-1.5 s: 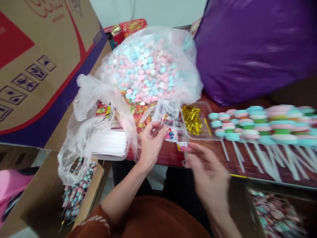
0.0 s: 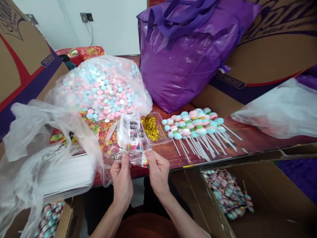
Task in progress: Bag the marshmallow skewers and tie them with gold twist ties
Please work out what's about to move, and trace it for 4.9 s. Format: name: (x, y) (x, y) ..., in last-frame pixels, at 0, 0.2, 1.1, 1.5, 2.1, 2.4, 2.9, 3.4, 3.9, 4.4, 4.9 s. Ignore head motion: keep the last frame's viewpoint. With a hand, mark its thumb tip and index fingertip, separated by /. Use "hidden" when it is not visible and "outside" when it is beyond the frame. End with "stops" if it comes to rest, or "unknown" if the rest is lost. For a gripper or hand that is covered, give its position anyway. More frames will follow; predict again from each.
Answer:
clear printed candy bag: (130, 157) (134, 156) (138, 147) (137, 147) (135, 147) (135, 147) (133, 146) (130, 145) (127, 142) (126, 143) (123, 138)
marshmallow skewer: hidden hidden hidden (159, 147) (146, 154) (141, 152) (136, 150) (133, 149) (128, 144) (126, 144) (124, 139)
left hand: (126, 152)/(128, 154) (130, 151)/(127, 153) (126, 132)/(126, 136) (122, 133)/(123, 136) (129, 139)/(128, 138) (133, 142)/(131, 141) (133, 142)/(133, 142) (129, 140)/(129, 140) (133, 143)/(134, 142) (135, 151)/(137, 147) (129, 150)/(127, 155)
right hand: (147, 151)/(149, 165) (149, 153)/(154, 167) (209, 140)/(205, 140) (179, 159)/(175, 159) (164, 160)/(160, 165) (154, 159)/(151, 164) (147, 159)/(147, 166) (146, 163)/(141, 163) (145, 164)/(141, 169) (137, 156)/(136, 160) (154, 135)/(153, 137)

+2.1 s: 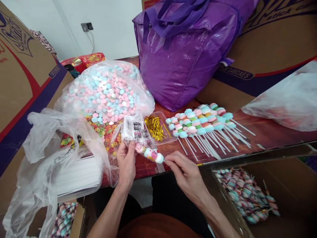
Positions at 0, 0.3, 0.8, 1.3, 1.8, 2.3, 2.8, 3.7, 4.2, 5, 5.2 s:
clear printed candy bag: (139, 147) (139, 148) (137, 147) (134, 146) (131, 143) (130, 144) (127, 139) (142, 138) (141, 137) (153, 142) (161, 144)
marshmallow skewer: (150, 154) (145, 153) (141, 150) (137, 149) (132, 145) (130, 145) (128, 140) (142, 139) (141, 138) (153, 142) (161, 144)
gold twist tie: hidden hidden hidden hidden hidden hidden hidden (138, 150) (138, 150) (150, 157) (155, 158)
left hand: (132, 140)/(132, 139) (136, 142)/(135, 142) (136, 143)/(137, 143) (133, 141)/(133, 141) (137, 143)/(139, 143) (139, 151)/(142, 148) (133, 150)/(131, 155) (140, 150)/(136, 151) (140, 149)/(138, 154) (149, 154)/(148, 157) (154, 156)/(155, 157)
right hand: (169, 159)/(165, 165) (159, 159)/(156, 164) (152, 159)/(153, 166) (151, 163)/(146, 163) (150, 165)/(147, 169) (142, 156)/(141, 160) (158, 135)/(157, 137) (141, 153)/(143, 158) (145, 152)/(145, 157) (153, 156)/(154, 160) (155, 155)/(155, 159)

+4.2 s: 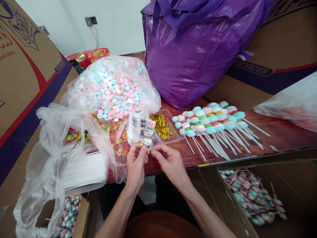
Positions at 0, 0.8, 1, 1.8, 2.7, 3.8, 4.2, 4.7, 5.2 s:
clear printed candy bag: (148, 134) (160, 139) (169, 142) (159, 173) hidden hidden hidden hidden hidden
marshmallow skewer: (148, 136) (160, 139) (169, 142) (159, 173) hidden hidden hidden hidden hidden
gold twist tie: (145, 147) (157, 154) (162, 156) (170, 153) hidden hidden hidden hidden hidden
clear printed candy bag: hidden hidden hidden hidden hidden (153, 154) (162, 150) (155, 138) (147, 134)
left hand: (146, 146)/(144, 152) (157, 151)/(155, 155) (162, 154)/(161, 155) (155, 152)/(165, 158) (157, 142)/(155, 141) (152, 146)/(152, 156) (160, 145)/(154, 149) (148, 133)/(147, 137) (140, 132)/(140, 137)
right hand: (151, 150)/(151, 155) (160, 154)/(162, 158) (162, 153)/(162, 157) (170, 156)/(167, 161) (251, 191)/(240, 185) (167, 151)/(169, 165) (176, 147)/(179, 163) (219, 136)/(214, 135) (200, 162)/(196, 161)

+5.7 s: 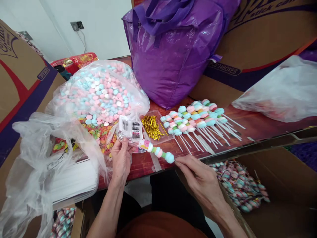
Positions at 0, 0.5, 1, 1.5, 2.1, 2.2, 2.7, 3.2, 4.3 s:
clear printed candy bag: (133, 141) (131, 142) (131, 142) (132, 143) (134, 146) (130, 147) (123, 143) (115, 141) (124, 133)
marshmallow skewer: (158, 152) (156, 153) (154, 155) (143, 150) (135, 147) (130, 147) (123, 143) (116, 141) (125, 134)
left hand: (128, 138)/(127, 139) (127, 138)/(126, 140) (127, 138)/(127, 140) (135, 140)/(135, 141) (140, 146)/(143, 147) (135, 145)/(138, 145) (132, 148)/(134, 147) (125, 153)/(131, 151) (124, 145)/(124, 150)
right hand: (178, 162)/(174, 164) (176, 163)/(172, 166) (172, 163)/(173, 173) (159, 162)/(157, 168) (148, 156)/(150, 164) (147, 158)/(150, 166) (139, 164)/(141, 174) (128, 153)/(129, 166) (154, 126)/(152, 128)

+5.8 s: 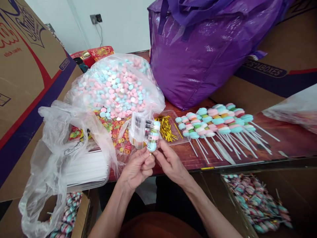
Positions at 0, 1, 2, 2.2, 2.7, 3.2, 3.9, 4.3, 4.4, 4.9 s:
clear printed candy bag: (154, 136) (158, 134) (154, 146) (254, 161) hidden hidden hidden hidden hidden hidden
marshmallow skewer: (154, 136) (159, 134) (154, 146) (254, 161) hidden hidden hidden hidden hidden hidden
gold twist tie: (152, 153) (161, 158) (167, 169) (239, 182) hidden hidden hidden hidden hidden hidden
clear printed candy bag: hidden hidden hidden hidden (156, 142) (167, 151) (171, 151) (195, 161) (196, 160) (194, 151)
left hand: (153, 151)/(149, 154) (159, 152)/(155, 152) (168, 161)/(168, 165) (158, 147)/(158, 142) (157, 144)/(154, 148) (168, 150)/(163, 150) (178, 153)/(170, 152) (198, 160)/(189, 158) (202, 157)/(191, 154) (193, 144)/(184, 144)
right hand: (154, 150)/(154, 154) (163, 155)/(153, 152) (171, 173)/(165, 174) (234, 187)/(224, 184) (170, 164)/(170, 156) (178, 153)/(177, 164) (188, 159)/(185, 168) (217, 164)/(214, 178) (219, 164)/(218, 179) (222, 154)/(225, 176)

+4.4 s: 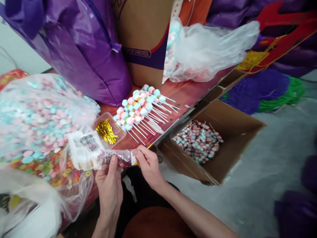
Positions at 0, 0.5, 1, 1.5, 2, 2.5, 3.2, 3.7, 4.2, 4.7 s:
clear printed candy bag: (116, 158) (112, 152) (95, 143) (90, 140) (93, 144) (93, 145) (101, 141) (107, 139) (98, 142) (72, 153)
marshmallow skewer: hidden hidden hidden (125, 140) (116, 151) (116, 150) (114, 150) (107, 139) (98, 142) (73, 153)
left hand: (116, 155)/(114, 155) (107, 147)/(107, 149) (83, 140)/(89, 144) (83, 136)/(91, 140) (86, 140)/(95, 142) (85, 140)/(95, 140) (103, 141)/(111, 141) (111, 144)/(117, 143) (106, 149)/(114, 146) (78, 160)/(82, 163)
right hand: (135, 149)/(140, 161) (130, 142)/(141, 156) (133, 123)/(133, 126) (143, 148)/(138, 150) (134, 153)/(132, 158) (133, 154)/(131, 158) (125, 159)/(129, 166) (119, 152)/(124, 157) (111, 160)/(118, 170) (96, 158)/(101, 168)

